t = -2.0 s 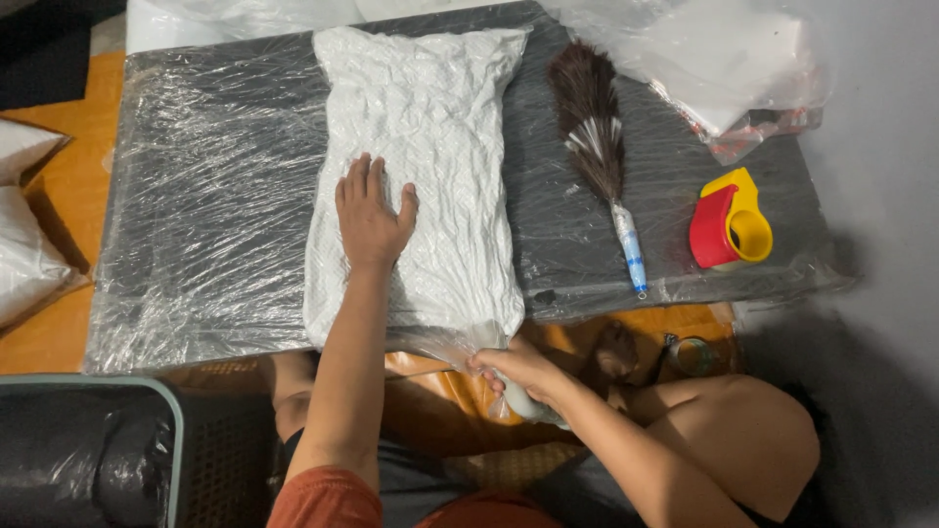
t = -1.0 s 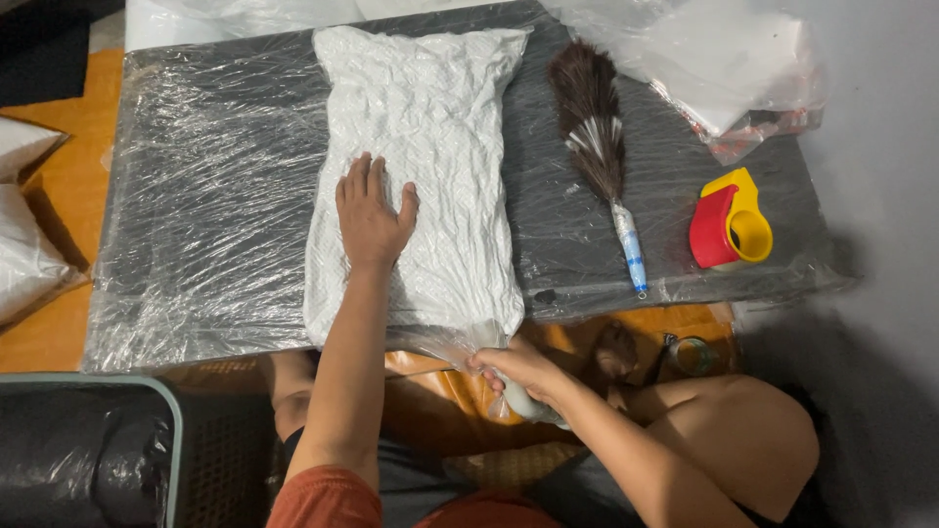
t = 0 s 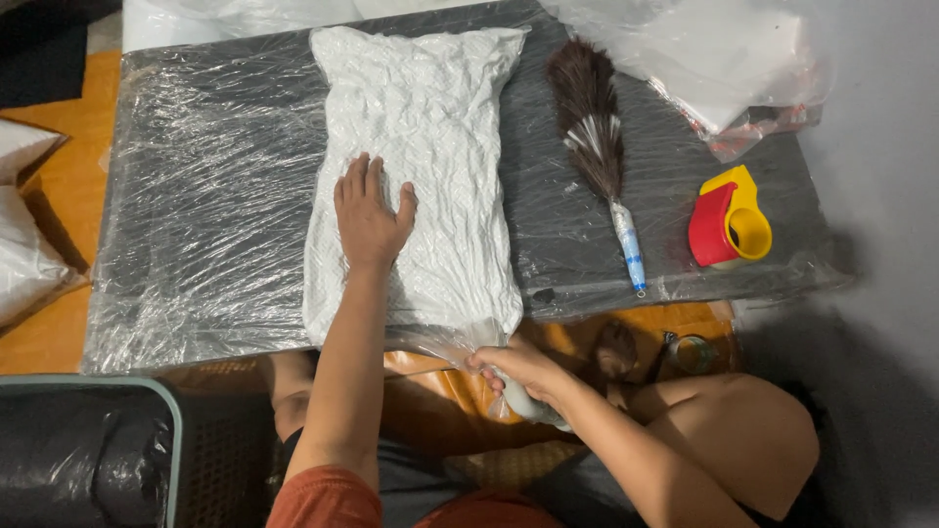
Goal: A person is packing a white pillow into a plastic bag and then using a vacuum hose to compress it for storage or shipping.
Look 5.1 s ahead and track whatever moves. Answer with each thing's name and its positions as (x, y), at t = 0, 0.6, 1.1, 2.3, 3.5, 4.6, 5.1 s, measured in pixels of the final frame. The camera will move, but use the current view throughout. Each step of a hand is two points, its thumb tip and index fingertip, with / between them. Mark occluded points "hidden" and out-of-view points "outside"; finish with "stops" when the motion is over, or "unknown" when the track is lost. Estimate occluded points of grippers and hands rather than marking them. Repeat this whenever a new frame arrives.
left hand: (409, 185)/(379, 161) (409, 184)/(380, 161) (407, 183)/(378, 161) (407, 182)/(378, 161) (408, 185)/(379, 163) (528, 222)/(495, 171) (522, 220)/(494, 169)
right hand: (475, 367)/(478, 365) (474, 360)/(479, 358) (463, 353)/(472, 351) (461, 361)/(471, 354) (460, 359)/(472, 360) (468, 349)/(476, 354) (468, 346)/(474, 352)

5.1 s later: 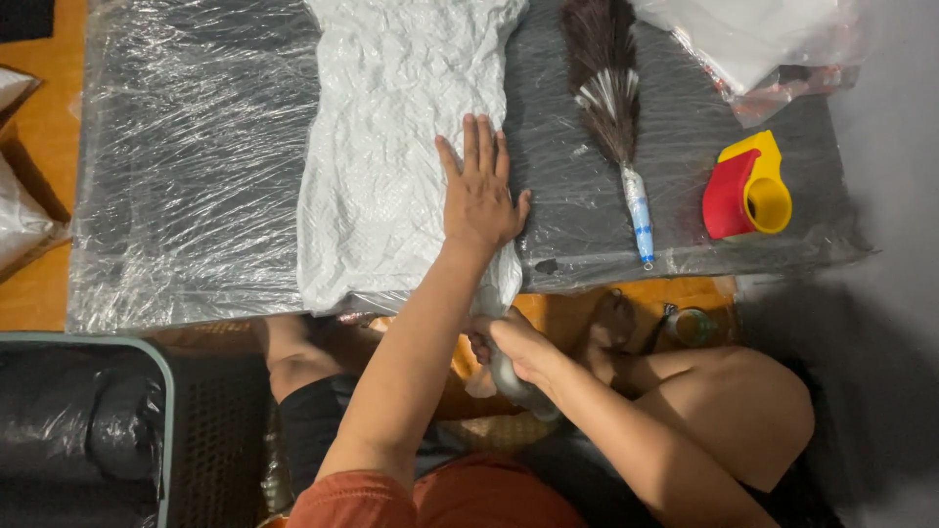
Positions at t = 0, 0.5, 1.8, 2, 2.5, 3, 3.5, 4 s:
white pillow in clear plastic bag: (409, 144) (409, 143) (416, 169) (415, 169) (416, 169) (413, 166) (401, 163) (412, 165)
vacuum hose with grey nozzle: (506, 378) (508, 377) (506, 375) (507, 372) (518, 375) (538, 385) (525, 392) (520, 396)
left hand: (527, 191)/(498, 134) (529, 193)/(500, 135) (366, 262)/(313, 237) (363, 253)/(314, 236) (368, 252)/(322, 240) (385, 259)/(336, 238) (471, 240)/(442, 183) (479, 245)/(450, 188)
right hand: (466, 325)/(472, 331) (466, 322)/(474, 326) (458, 331)/(467, 330) (459, 328)/(467, 327) (468, 331)/(477, 327) (485, 336)/(498, 338) (480, 348)/(495, 352) (481, 353)/(487, 359)

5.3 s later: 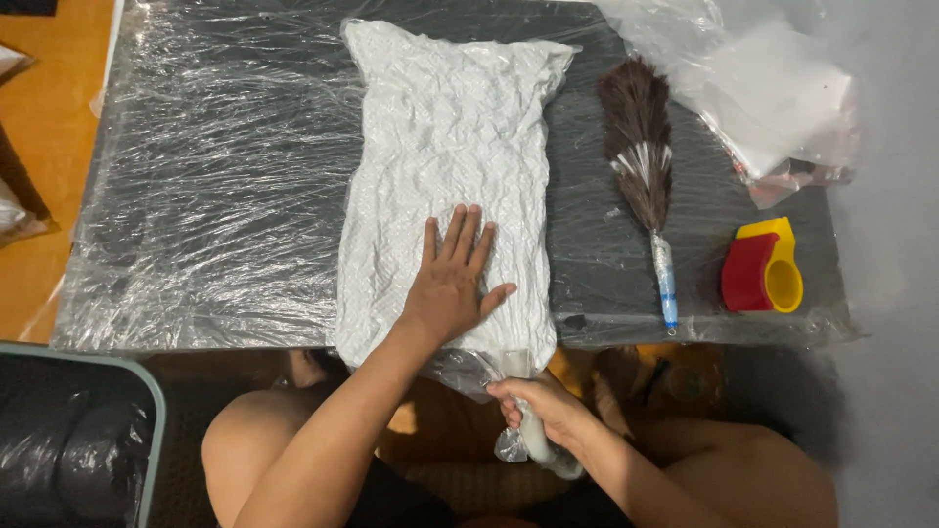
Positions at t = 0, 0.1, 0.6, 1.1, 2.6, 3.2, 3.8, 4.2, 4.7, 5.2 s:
white pillow in clear plastic bag: (450, 195) (450, 195) (450, 196) (450, 196) (452, 198) (456, 197) (465, 194) (460, 177) (441, 210) (456, 225)
left hand: (512, 285)/(487, 224) (513, 285)/(487, 224) (512, 286)/(487, 225) (512, 286)/(488, 225) (514, 286)/(486, 225) (470, 184)/(459, 158) (478, 41)/(447, 45) (486, 3)/(425, 39) (483, 25)/(423, 42) (476, 175)/(440, 105)
right hand: (496, 389)/(500, 397) (495, 389)/(499, 396) (495, 391)/(498, 398) (495, 391)/(502, 400) (504, 393)/(514, 405) (493, 393)/(499, 398) (490, 409)/(494, 411) (498, 402)/(495, 391) stops

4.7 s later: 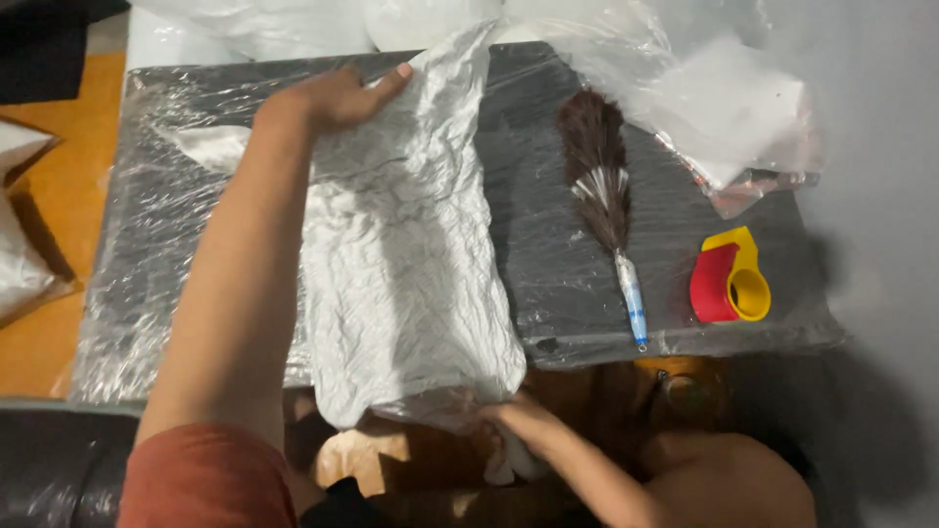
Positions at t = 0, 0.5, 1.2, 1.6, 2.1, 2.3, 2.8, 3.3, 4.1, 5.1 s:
white pillow in clear plastic bag: (399, 242) (414, 254) (411, 241) (412, 249) (413, 257) (407, 270) (409, 282) (402, 273) (403, 262) (402, 259)
left hand: (410, 71)/(367, 85) (430, 206)/(385, 145) (399, 160)/(388, 118) (414, 169)/(390, 105) (427, 64)/(374, 124) (461, 102)/(397, 132) (482, 228)/(420, 152) (482, 213)/(414, 173) (477, 179)/(411, 159) (377, 157)/(340, 157)

